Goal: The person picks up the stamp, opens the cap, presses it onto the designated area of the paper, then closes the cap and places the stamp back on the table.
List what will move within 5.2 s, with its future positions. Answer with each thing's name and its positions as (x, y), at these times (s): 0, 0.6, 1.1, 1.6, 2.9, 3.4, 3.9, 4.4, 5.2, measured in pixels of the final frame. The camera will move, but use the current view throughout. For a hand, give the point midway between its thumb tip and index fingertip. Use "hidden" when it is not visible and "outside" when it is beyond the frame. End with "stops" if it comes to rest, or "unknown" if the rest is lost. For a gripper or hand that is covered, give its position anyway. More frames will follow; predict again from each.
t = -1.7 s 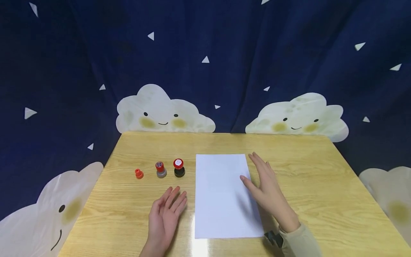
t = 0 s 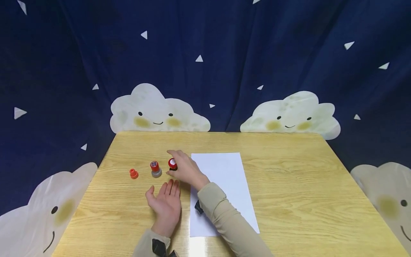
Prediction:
large red and black stamp: (173, 166) (172, 166) (174, 166) (174, 164) (188, 190) (196, 204) (198, 202) stops
left hand: (162, 185) (164, 182) (164, 182) (165, 178) (186, 194) (192, 206) (190, 203) stops
right hand: (169, 161) (172, 167) (174, 167) (174, 165) (188, 194) (193, 206) (195, 202) stops

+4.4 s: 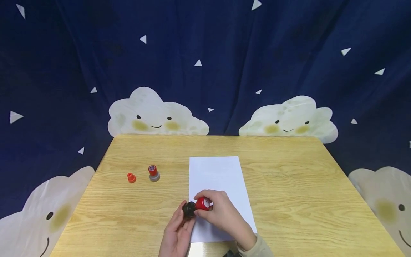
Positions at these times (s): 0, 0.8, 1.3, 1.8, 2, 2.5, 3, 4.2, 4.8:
large red and black stamp: (198, 206) (199, 207) (213, 183) (205, 167) stops
round black stamp cap: (186, 211) (188, 212) (191, 213) (198, 217) stops
left hand: (185, 205) (188, 205) (189, 208) (195, 210) stops
right hand: (196, 206) (197, 205) (211, 181) (207, 165) stops

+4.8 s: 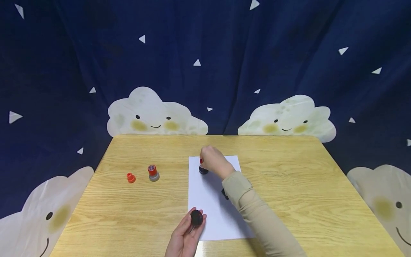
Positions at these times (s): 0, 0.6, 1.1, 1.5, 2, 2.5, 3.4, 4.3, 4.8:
large red and black stamp: (202, 166) (203, 168) (203, 168) (203, 168) (203, 168) (203, 168) (205, 165) (203, 184) (199, 195)
round black stamp cap: (196, 218) (197, 218) (198, 218) (198, 218) (197, 219) (198, 217) (198, 216) (197, 209) (196, 211)
left hand: (194, 210) (194, 211) (195, 210) (195, 211) (195, 210) (195, 209) (196, 208) (194, 203) (193, 202)
right hand: (206, 164) (206, 165) (205, 167) (206, 166) (206, 166) (206, 166) (207, 164) (204, 181) (199, 191)

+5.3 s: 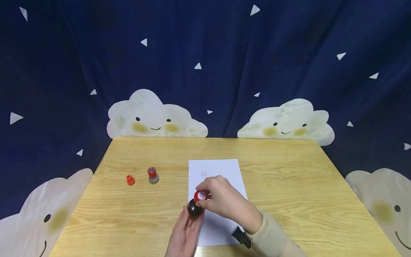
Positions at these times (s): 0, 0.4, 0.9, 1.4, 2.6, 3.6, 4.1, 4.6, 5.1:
large red and black stamp: (198, 201) (199, 203) (201, 203) (201, 203) (201, 204) (204, 210) (204, 210) (201, 204) (203, 206)
left hand: (192, 203) (192, 203) (193, 206) (193, 205) (195, 206) (199, 208) (200, 208) (195, 207) (196, 207)
right hand: (199, 198) (200, 198) (204, 197) (203, 197) (203, 199) (202, 215) (201, 211) (199, 210) (197, 214)

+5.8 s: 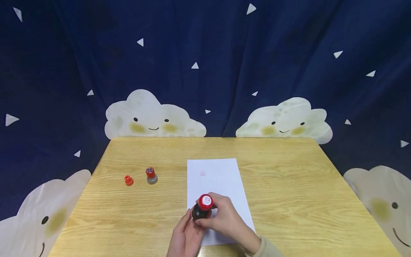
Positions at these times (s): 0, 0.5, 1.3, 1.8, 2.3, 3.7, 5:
large red and black stamp: (203, 206) (206, 203) (221, 187) (249, 167) (267, 162) (278, 164) (278, 164)
left hand: (197, 207) (197, 213) (191, 216) (192, 216) (191, 217) (158, 199) (138, 195)
right hand: (199, 213) (201, 210) (218, 193) (245, 172) (264, 167) (284, 153) (185, 139)

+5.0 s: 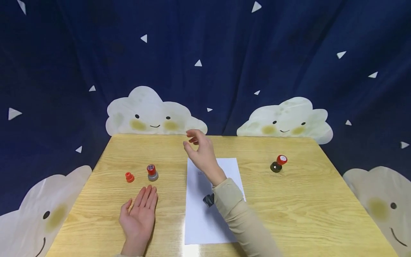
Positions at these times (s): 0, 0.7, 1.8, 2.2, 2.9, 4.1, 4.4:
red stamp with grey base: (152, 172) (152, 172) (154, 172) (156, 169) (165, 174) (196, 207) (202, 216)
right hand: (187, 137) (153, 167) (153, 173) (156, 171) (164, 176) (195, 207) (199, 219)

